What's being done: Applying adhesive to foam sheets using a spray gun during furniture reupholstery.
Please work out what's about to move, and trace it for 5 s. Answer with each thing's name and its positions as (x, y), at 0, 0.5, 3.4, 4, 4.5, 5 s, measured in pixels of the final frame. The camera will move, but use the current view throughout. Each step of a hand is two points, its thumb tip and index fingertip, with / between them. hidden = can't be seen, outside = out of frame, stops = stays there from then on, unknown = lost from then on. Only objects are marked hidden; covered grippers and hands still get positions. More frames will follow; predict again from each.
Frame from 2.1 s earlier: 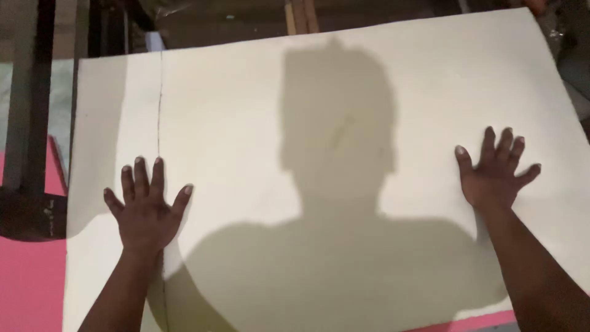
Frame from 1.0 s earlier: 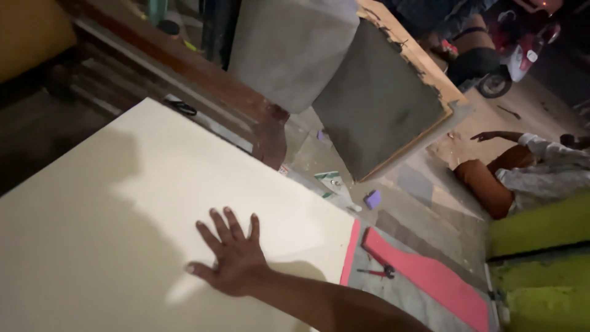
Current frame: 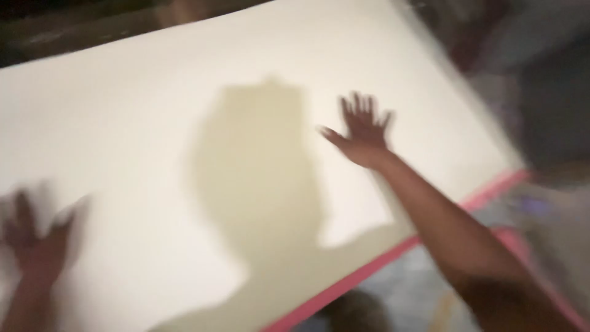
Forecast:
metal spray gun with plastic cup: hidden outside hidden (441, 138) (444, 127) (455, 119)
left hand: (69, 216)/(23, 198) outside outside outside outside outside/(258, 322)
right hand: (321, 133)/(343, 98) outside/(205, 317) unknown

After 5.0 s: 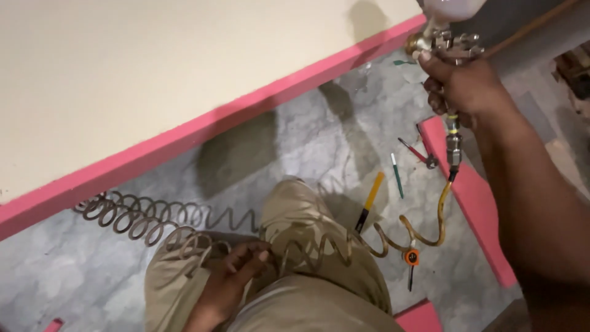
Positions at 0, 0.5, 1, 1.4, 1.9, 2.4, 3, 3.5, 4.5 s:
metal spray gun with plastic cup: (445, 43) (473, 31) (480, 26) (479, 25) (380, 63) (354, 64) (229, 122) (93, 181) outside
coiled air hose: (263, 256) (269, 249) (271, 251) (267, 252) (236, 267) (221, 276) (196, 302) outside outside
left hand: (262, 256)/(267, 249) (274, 265)/(279, 252) (280, 272)/(285, 259) (273, 273)/(280, 259) (234, 265)/(242, 249) (223, 276)/(232, 258) (192, 288)/(203, 272) (154, 329)/(166, 315) outside/(145, 327)
right hand: (422, 55)/(423, 60) (444, 40)/(447, 54) (452, 36)/(454, 43) (450, 35)/(455, 45) (361, 77)/(356, 80) (333, 78)/(330, 77) (216, 146)/(208, 136) (87, 212)/(96, 196) outside

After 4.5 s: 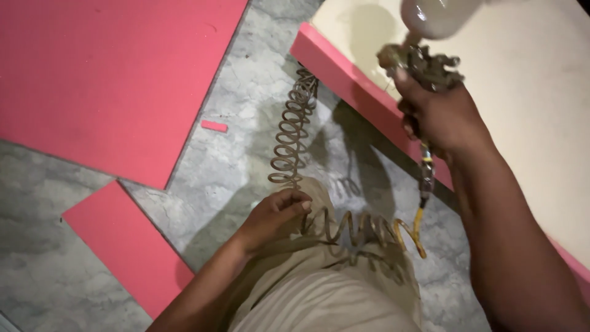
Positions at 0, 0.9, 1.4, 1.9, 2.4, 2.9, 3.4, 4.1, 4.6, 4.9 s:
metal spray gun with plastic cup: (422, 65) (505, 136) (496, 119) (476, 64) (450, 45) (486, 25) (464, 63) (434, 52) (430, 44) outside
coiled air hose: (302, 214) (332, 224) (331, 220) (320, 222) (311, 214) (294, 213) (280, 207) (267, 204) (270, 200) (271, 199)
left hand: (306, 207)/(310, 205) (330, 213)/(332, 211) (331, 221)/(332, 217) (318, 217)/(321, 215) (306, 209)/(310, 207) (278, 212)/(286, 206) (266, 195)/(272, 194) (251, 194)/(258, 194) (256, 192)/(264, 190) (250, 194)/(257, 191)
right hand: (397, 73)/(397, 85) (477, 140)/(463, 130) (467, 126)/(464, 141) (443, 77)/(439, 85) (425, 47)/(417, 52) (461, 35)/(443, 38) (435, 67)/(432, 83) (415, 55)/(396, 55) (410, 52)/(398, 60) outside/(458, 1)

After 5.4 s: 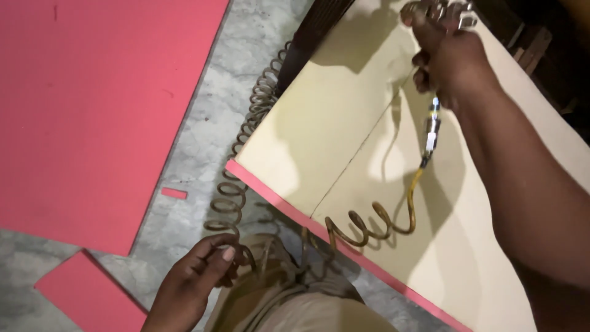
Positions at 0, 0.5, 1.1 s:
metal spray gun with plastic cup: (441, 13) outside (463, 40)
coiled air hose: (247, 255) (250, 257) (248, 266)
left hand: (230, 247)/(237, 241) (226, 247)/(233, 242) (218, 262)/(221, 256)
right hand: (414, 18)/(407, 33) outside/(454, 4) outside

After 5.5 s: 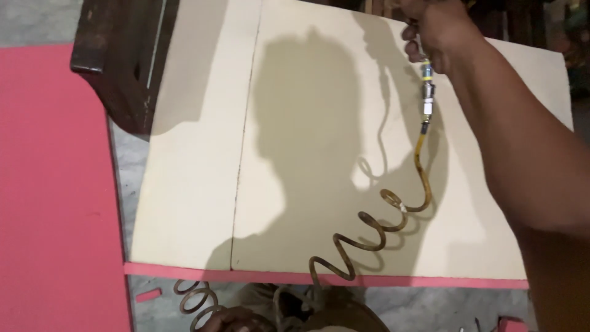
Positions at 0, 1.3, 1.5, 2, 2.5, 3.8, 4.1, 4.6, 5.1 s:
metal spray gun with plastic cup: (422, 32) (340, 6) (312, 10) (284, 42) (285, 70) (415, 197) (415, 226) (375, 186) (412, 238)
coiled air hose: (278, 300) (267, 308) (261, 308) (253, 322) (252, 325) outside outside outside outside
left hand: (245, 321)/(245, 315) (246, 316)/(249, 306) (238, 307)/(239, 297) (227, 305)/(235, 304) (228, 302)/(239, 309) (242, 309)/(253, 316) (242, 316)/(251, 325) outside outside
right hand: (402, 2)/(404, 17) (309, 13)/(331, 17) (285, 23)/(293, 38) (256, 58)/(280, 75) (265, 94)/(302, 112) (395, 205)/(389, 187) (386, 248)/(391, 256) (347, 199)/(356, 202) (387, 242)/(391, 237)

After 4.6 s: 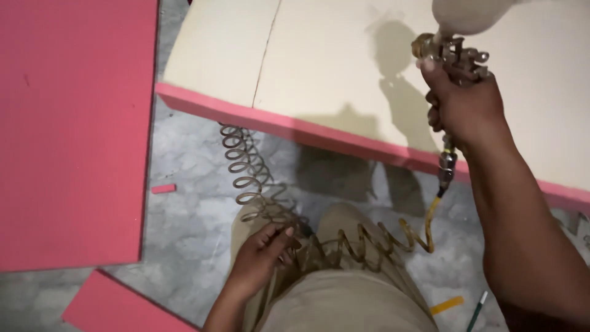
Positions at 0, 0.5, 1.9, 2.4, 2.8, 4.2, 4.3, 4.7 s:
metal spray gun with plastic cup: (452, 55) (476, 121) (539, 170) (515, 206) (521, 202) (509, 188) (510, 182) (489, 167)
coiled air hose: (300, 247) (294, 254) (336, 235) (339, 220) (358, 189) (342, 201) (345, 198) (349, 197)
left hand: (288, 233)/(295, 237) (287, 236)/(293, 239) (329, 237)/(325, 228) (522, 173)/(493, 173) (521, 168)/(501, 176) (496, 182)/(476, 176) (496, 176)/(471, 174) (481, 153)/(461, 161)
right hand: (421, 68)/(424, 82) (449, 123)/(450, 128) (520, 171)/(498, 161) (513, 216)/(475, 198) (496, 221)/(486, 208) (505, 196)/(455, 205) (515, 195)/(460, 191) (491, 180)/(461, 187)

